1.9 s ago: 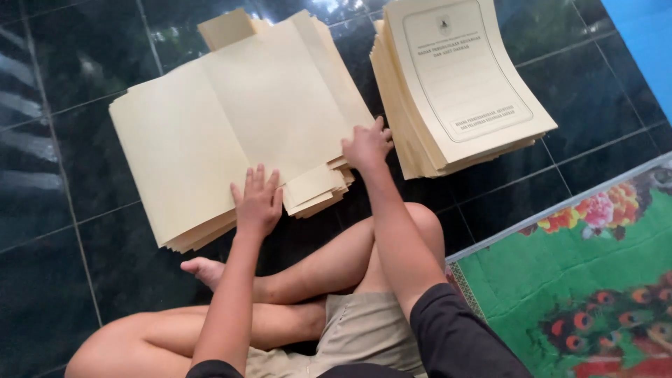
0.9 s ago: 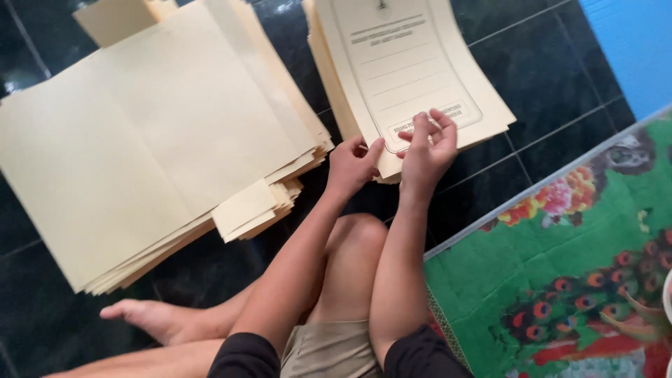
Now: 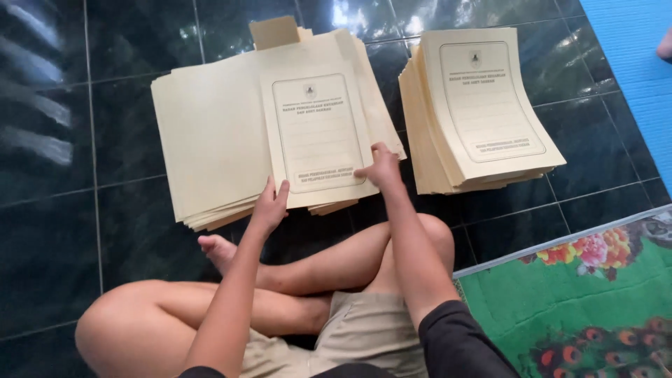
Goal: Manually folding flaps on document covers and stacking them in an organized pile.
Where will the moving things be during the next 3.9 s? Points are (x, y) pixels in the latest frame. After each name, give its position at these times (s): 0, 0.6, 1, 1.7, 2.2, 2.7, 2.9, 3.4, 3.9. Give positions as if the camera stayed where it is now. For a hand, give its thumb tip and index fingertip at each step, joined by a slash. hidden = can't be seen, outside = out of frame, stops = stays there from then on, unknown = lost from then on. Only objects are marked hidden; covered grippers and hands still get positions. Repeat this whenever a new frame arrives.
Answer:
cream printed document folder: (319, 131) (318, 125) (306, 124) (262, 133) (269, 132) (273, 141) (273, 139) (275, 141) (267, 148)
left hand: (288, 181)/(271, 180) (308, 210)/(288, 185) (309, 203)/(289, 187) (295, 204)/(294, 192) (315, 204)/(293, 187) (324, 219)/(308, 190) (323, 215)/(307, 189) (319, 213)/(304, 190) (312, 211)/(297, 197)
right hand: (352, 175)/(372, 150) (371, 148)/(377, 137) (318, 167)/(298, 156) (291, 200)/(296, 176) (327, 208)/(325, 204) (327, 219)/(321, 175) (321, 216)/(320, 171) (362, 149)/(381, 150) (393, 158)/(389, 149)

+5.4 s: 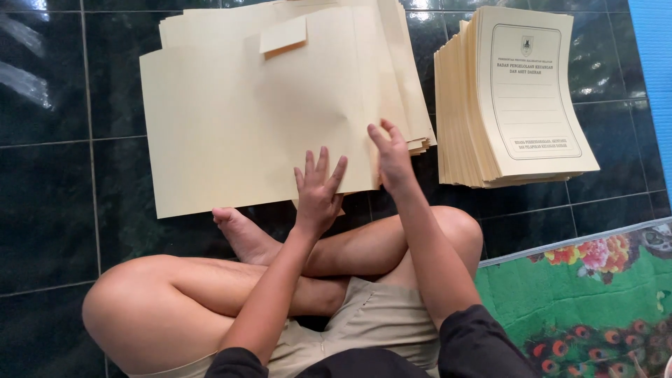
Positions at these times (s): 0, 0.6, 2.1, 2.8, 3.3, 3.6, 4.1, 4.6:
cream printed document folder: (268, 118) (274, 114) (279, 120) (274, 128) (274, 128) (276, 132) (277, 131) (281, 113)
left hand: (336, 189)/(347, 159) (346, 192)/(356, 167) (337, 180)/(331, 152) (326, 168)/(312, 144) (327, 167)/(309, 146) (327, 167)/(309, 147) (323, 170)/(314, 151) (271, 201)/(286, 163)
right hand: (375, 127)/(380, 121) (386, 118)/(376, 119) (369, 134)/(400, 97) (314, 99)/(323, 81) (304, 72)/(304, 52) (304, 73)/(297, 54) (341, 123)/(351, 102) (380, 155)/(398, 140)

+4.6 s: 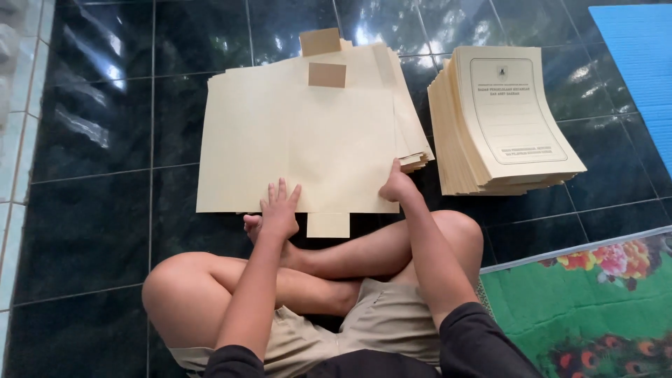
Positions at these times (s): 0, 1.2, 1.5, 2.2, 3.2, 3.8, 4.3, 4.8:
cream printed document folder: (294, 147) (277, 139) stops
cream printed document folder: (512, 111) (512, 111) (512, 111) (502, 119) (347, 137) (319, 130) (325, 125) (289, 151)
left hand: (287, 220)/(299, 186) (363, 180)/(366, 164) (468, 166)/(453, 186) (469, 169)/(453, 171) (322, 205)/(310, 195) (335, 210)/(317, 197) (335, 208)/(326, 209) (325, 206)/(319, 191)
right hand: (381, 172)/(397, 160) (435, 138)/(443, 136) (525, 162)/(526, 164) (511, 149)/(513, 150) (372, 175)/(401, 164) (348, 154)/(351, 142) (376, 145)/(378, 145) (314, 188)/(311, 178)

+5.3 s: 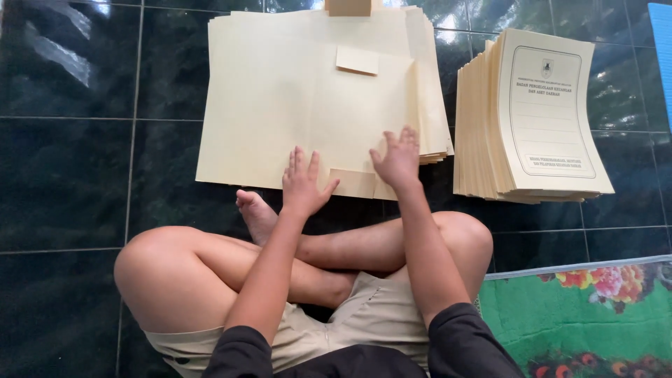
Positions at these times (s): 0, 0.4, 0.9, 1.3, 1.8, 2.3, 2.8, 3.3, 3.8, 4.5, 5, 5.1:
cream printed document folder: (310, 118) (312, 120) (318, 101) (324, 93) (322, 91) (314, 92) (321, 97) (335, 124) (323, 111) (298, 120) (293, 107) (290, 110)
left hand: (340, 181)/(316, 154) (340, 198)/(336, 169) (352, 184)/(341, 183) (362, 212)/(352, 184) (365, 196)/(363, 163) (367, 200)/(356, 148) (346, 179)/(366, 162) (336, 225)/(363, 212) (374, 188)/(390, 172) (349, 194)/(345, 154) stops
right hand: (371, 153)/(386, 136) (402, 149)/(411, 138) (405, 149)/(412, 132) (423, 128)/(425, 115) (399, 130)/(403, 114) (376, 142)/(387, 115) (398, 115)/(406, 104) (441, 96)/(430, 95) (389, 128)/(407, 111) (332, 109)/(344, 89) (325, 74)/(331, 53) (324, 75)/(327, 57)

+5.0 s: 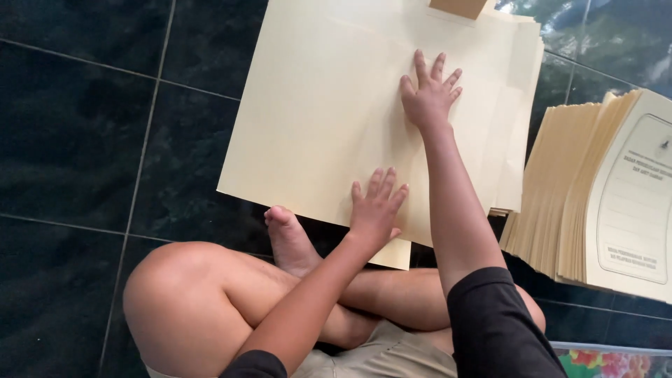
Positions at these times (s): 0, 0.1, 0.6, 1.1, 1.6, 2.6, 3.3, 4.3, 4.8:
cream printed document folder: (362, 121) (358, 125) (360, 133) (357, 118) (363, 110) (352, 93) stops
cream printed document folder: (637, 194) (637, 194) (637, 194) (637, 194) (637, 194) (637, 194) (631, 229) (439, 136) (437, 133)
left hand: (396, 229)/(402, 184) (395, 231)/(401, 186) (391, 233)/(398, 188) (371, 233)/(384, 198) (360, 214)/(376, 193) (533, 247)/(528, 243) (552, 257)/(548, 242) (413, 230)/(397, 208) (408, 236)/(390, 198)
right hand: (404, 79)/(419, 53) (404, 80)/(412, 56) (419, 102)/(456, 83) (453, 205)/(488, 188) (499, 204)/(511, 197) (646, 267)/(651, 261) outside (474, 208)/(495, 200) (479, 208)/(505, 199)

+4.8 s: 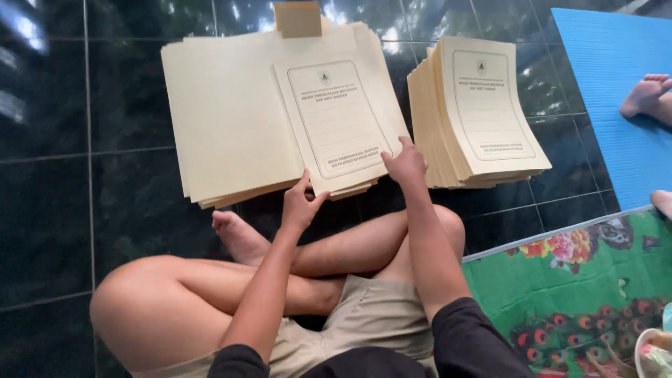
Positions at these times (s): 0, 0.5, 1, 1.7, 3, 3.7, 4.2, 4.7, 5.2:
cream printed document folder: (338, 118) (338, 114) (333, 112) (300, 115) (276, 118) (277, 122) (268, 116) (254, 117) (255, 116)
left hand: (328, 188)/(306, 169) (329, 190)/(306, 170) (330, 189)/(306, 170) (361, 213)/(357, 207) (338, 195)/(326, 170) (338, 195)/(326, 173) (342, 180)/(327, 153) (338, 193)/(329, 172) (333, 197)/(327, 178)
right hand: (382, 152)/(400, 140) (384, 150)/(400, 139) (390, 144)/(401, 135) (313, 168)/(302, 167) (354, 178)/(362, 161) (364, 173)/(369, 163) (357, 160)/(370, 152) (352, 156)/(375, 136) (373, 145)/(370, 147)

